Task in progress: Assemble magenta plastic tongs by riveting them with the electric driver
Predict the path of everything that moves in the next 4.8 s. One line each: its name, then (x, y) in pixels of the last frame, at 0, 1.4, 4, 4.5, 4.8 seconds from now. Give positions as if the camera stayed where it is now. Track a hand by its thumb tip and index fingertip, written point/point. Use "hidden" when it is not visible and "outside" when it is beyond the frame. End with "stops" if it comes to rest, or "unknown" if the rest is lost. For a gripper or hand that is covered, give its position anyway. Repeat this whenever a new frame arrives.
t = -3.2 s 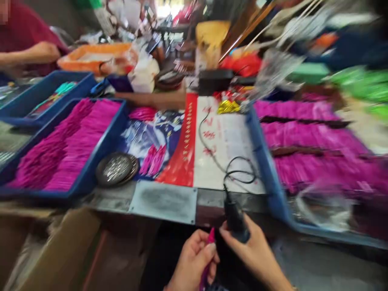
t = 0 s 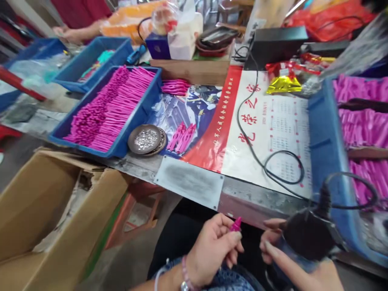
magenta plastic tongs: (234, 230) (230, 229) (230, 220) (231, 235) (231, 235)
black and blue corded electric driver: (306, 238) (309, 245) hidden (320, 248) (306, 241)
left hand: (245, 228)/(236, 230) (240, 222)/(233, 225) (236, 222)/(230, 226) (241, 231)/(232, 233) (240, 232)/(232, 234)

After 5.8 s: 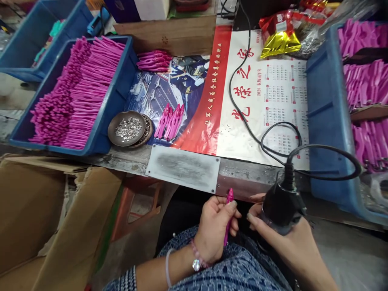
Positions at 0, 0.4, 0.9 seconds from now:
magenta plastic tongs: (229, 213) (230, 210) (229, 200)

